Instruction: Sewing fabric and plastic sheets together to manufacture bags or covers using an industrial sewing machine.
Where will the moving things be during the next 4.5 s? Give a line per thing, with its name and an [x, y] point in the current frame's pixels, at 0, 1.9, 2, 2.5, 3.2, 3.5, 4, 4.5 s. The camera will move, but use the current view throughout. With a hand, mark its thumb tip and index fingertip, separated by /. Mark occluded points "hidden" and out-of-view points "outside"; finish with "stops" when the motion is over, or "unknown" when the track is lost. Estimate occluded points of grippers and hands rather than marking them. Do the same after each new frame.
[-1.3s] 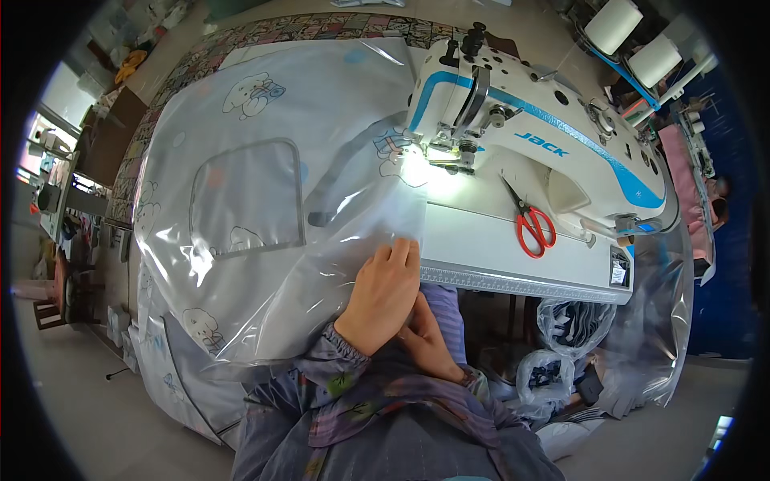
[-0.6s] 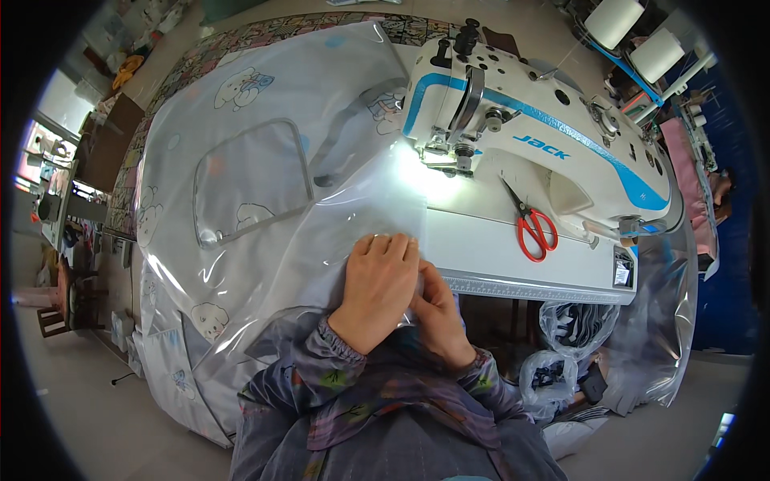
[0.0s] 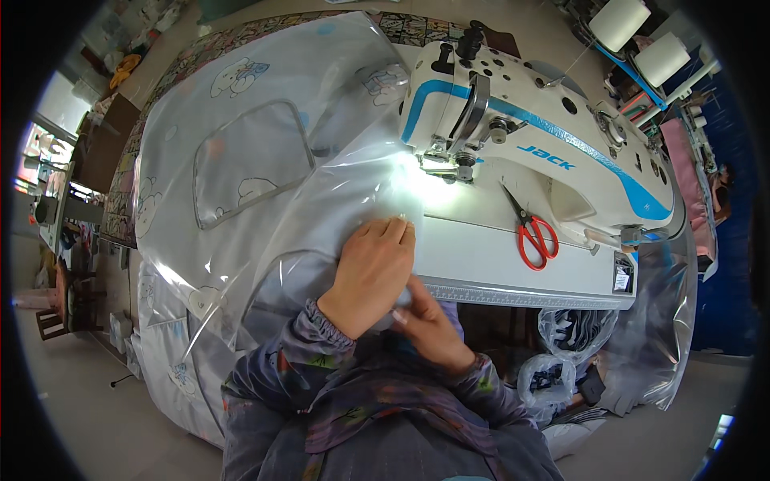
grey cartoon-print fabric cover with clear plastic sheet: [289, 204] [245, 195] [245, 197] [234, 230] [236, 244] [242, 248] [248, 251] [268, 229]
left hand: [399, 257]/[408, 222] [416, 242]/[411, 217] [414, 239]/[408, 215] [403, 240]/[404, 208] [413, 233]/[417, 202] [410, 238]/[413, 211] [414, 220]/[408, 217] [390, 241]/[401, 213]
right hand: [391, 309]/[390, 272] [360, 313]/[357, 291] [359, 317]/[354, 296] [428, 337]/[424, 300] [411, 344]/[392, 337] [428, 330]/[417, 324] [401, 313]/[403, 281] [388, 334]/[381, 303]

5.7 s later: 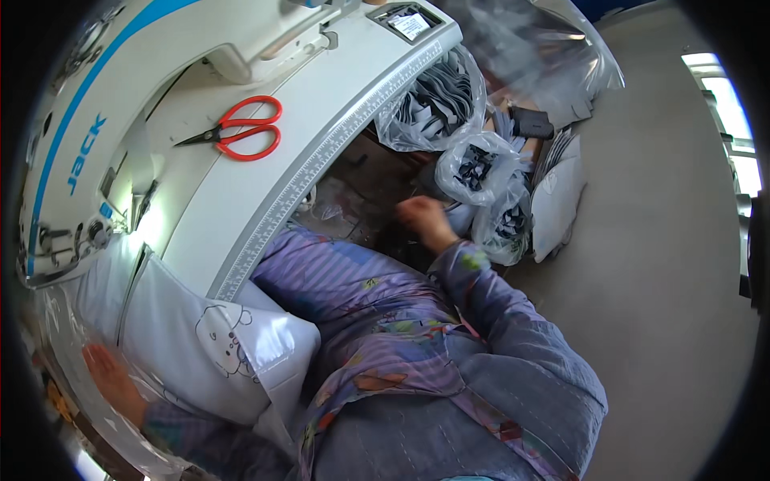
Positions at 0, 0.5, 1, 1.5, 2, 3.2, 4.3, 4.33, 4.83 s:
grey cartoon-print fabric cover with clear plastic sheet: [168, 331] [167, 360] [170, 354] [137, 340] [137, 340] [137, 340] [145, 343] [144, 339] [151, 329]
light grey fabric strip: hidden hidden [463, 219] [315, 224] [232, 172] [113, 215] hidden hidden hidden
left hand: [95, 362]/[87, 348] [101, 408]/[87, 397] [107, 393]/[96, 377] [282, 230]/[295, 242] [145, 236]/[165, 267] [69, 269]/[90, 245] [119, 293]/[108, 280] [117, 281]/[107, 266] [173, 305]/[159, 290]
right hand: [399, 209]/[397, 211] [459, 217]/[465, 223] [465, 211]/[460, 217] [336, 223]/[328, 213] [458, 196]/[452, 189] [201, 162]/[210, 177] [170, 300]/[155, 296] [162, 318]/[145, 311] [157, 243]/[170, 240]

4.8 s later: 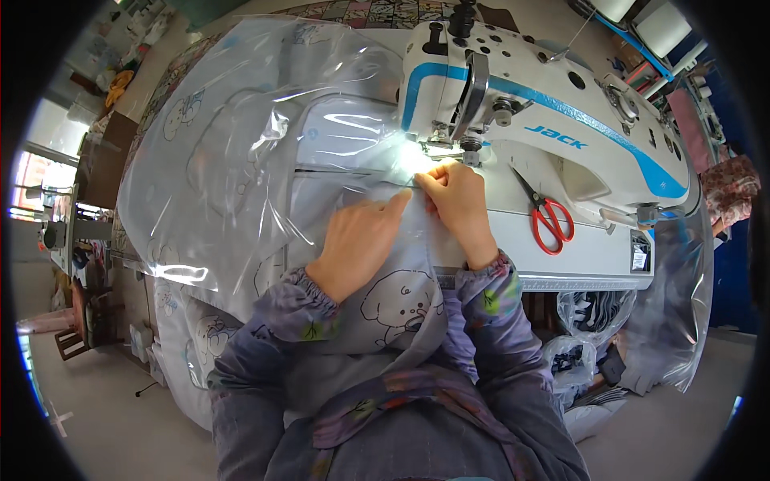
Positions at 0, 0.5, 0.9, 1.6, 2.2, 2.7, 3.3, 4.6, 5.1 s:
grey cartoon-print fabric cover with clear plastic sheet: [289, 186] [295, 195] [297, 195] [297, 188] [295, 183] [299, 233] [336, 253] [311, 250] [311, 250]
red-handled scissors: [545, 214] [545, 214] [545, 214] [545, 214] [545, 214] [545, 214] [545, 214] [529, 219] [483, 226]
left hand: [393, 230]/[398, 210] [395, 216]/[407, 202] [398, 210]/[421, 190] [403, 194]/[424, 172] [409, 194]/[422, 178] [309, 338]/[301, 323] [232, 290]/[225, 299] [424, 255]/[439, 251] [435, 243]/[451, 244]
right hand: [421, 180]/[427, 191] [429, 220]/[448, 190] [420, 215]/[420, 181] [431, 198]/[430, 169] [481, 153]/[478, 156] [363, 374]/[359, 365] [561, 296]/[558, 278] [534, 243]/[520, 201] [500, 256]/[475, 236]

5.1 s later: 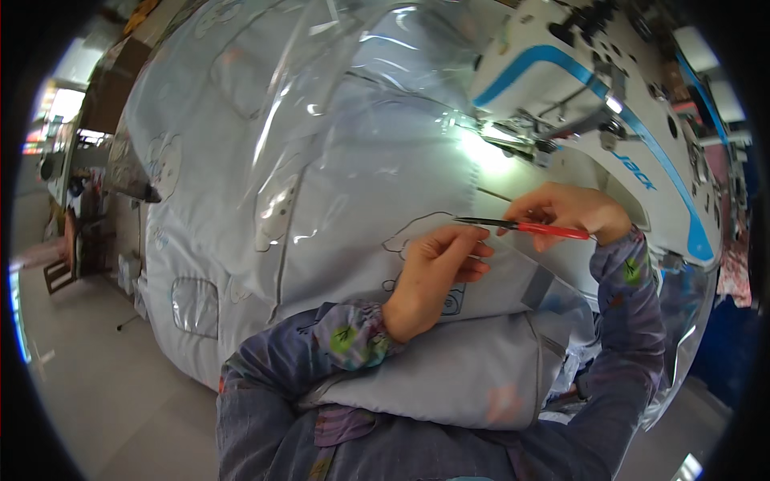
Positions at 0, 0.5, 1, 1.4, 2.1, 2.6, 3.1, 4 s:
grey cartoon-print fabric cover with clear plastic sheet: [325, 204] [325, 204] [325, 204] [325, 204] [349, 179] [343, 168] [344, 156] [321, 138]
red-handled scissors: [525, 227] [418, 227] [310, 240] [576, 220] [587, 217] stops
left hand: [470, 232]/[484, 236] [487, 272]/[506, 274] [489, 310]/[505, 314] [475, 341]/[456, 336] [429, 212]/[454, 191] [436, 201]/[452, 190] [454, 211]/[470, 193] [435, 137]/[462, 117]
right hand: [534, 264]/[508, 231] [427, 258]/[403, 227] [325, 263]/[322, 237] [572, 233]/[577, 203] [583, 335]/[585, 321] [475, 238]/[466, 211] [482, 192]/[473, 167] [448, 193]/[458, 153]

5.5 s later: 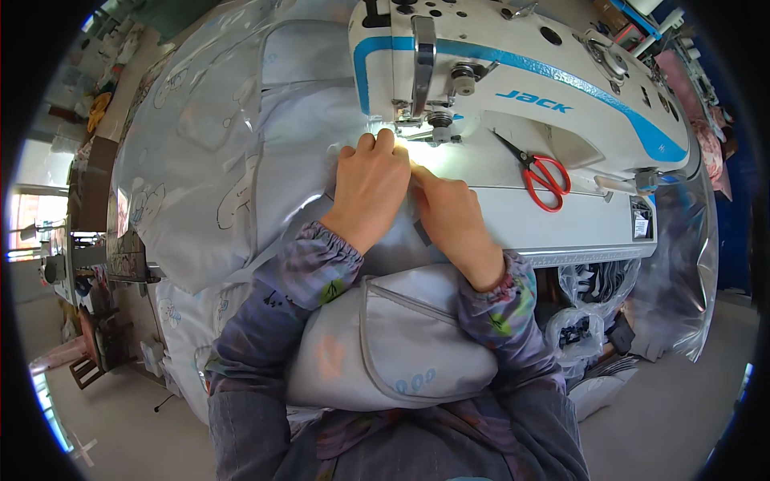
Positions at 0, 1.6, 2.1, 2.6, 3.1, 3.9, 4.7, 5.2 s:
grey cartoon-print fabric cover with clear plastic sheet: [295, 198] [277, 125] [272, 189] [288, 218] [284, 213] [299, 207] [298, 191] [306, 232]
left hand: [390, 173]/[391, 165] [310, 101]/[313, 89] [278, 271]/[283, 238] [275, 267]/[287, 227] [340, 268]/[372, 226] [387, 244]/[392, 222] [388, 177]/[395, 161] [247, 278]/[267, 274]
right hand: [420, 193]/[411, 169] [298, 268]/[304, 277] [295, 309]/[287, 298] [381, 302]/[371, 266] [373, 250]/[356, 242] [415, 296]/[407, 262] [413, 213]/[403, 177] [412, 331]/[400, 296]

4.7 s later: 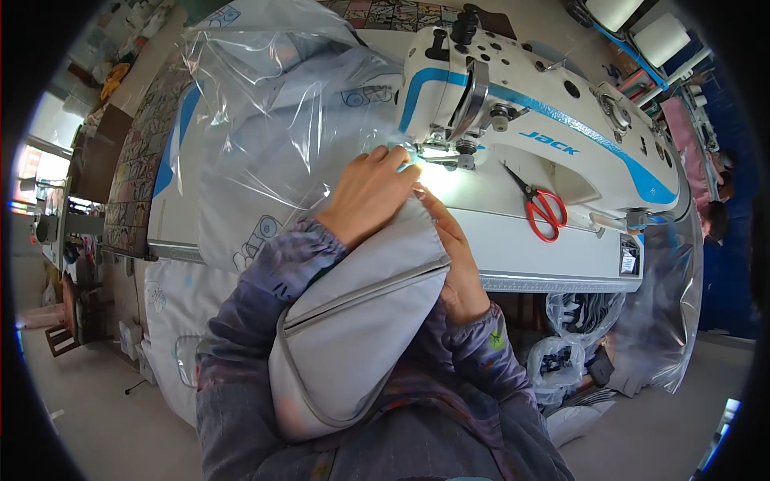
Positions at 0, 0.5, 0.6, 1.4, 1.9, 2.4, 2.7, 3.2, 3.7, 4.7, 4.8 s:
grey cartoon-print fabric cover with clear plastic sheet: [319, 192] [317, 234] [323, 238] [318, 214] [315, 214] [306, 211] [322, 201] [318, 193] [312, 213] [323, 171] [324, 172]
left hand: [405, 192]/[413, 179] [249, 271]/[268, 271] [252, 267]/[270, 274] [215, 194]/[208, 207] [378, 212]/[400, 194] [386, 182]/[406, 173] [389, 208]/[407, 200] [398, 211]/[408, 202] [194, 196]/[166, 195] [380, 183]/[393, 170] [380, 184]/[394, 172]
right hand: [425, 229]/[418, 195] [412, 339]/[401, 306] [432, 326]/[424, 293] [481, 314]/[494, 294] [405, 252]/[406, 227] [400, 213]/[403, 185] [422, 233]/[412, 212] [432, 224]/[422, 209] [435, 194]/[426, 176] [431, 218]/[421, 186] [431, 218]/[421, 187]

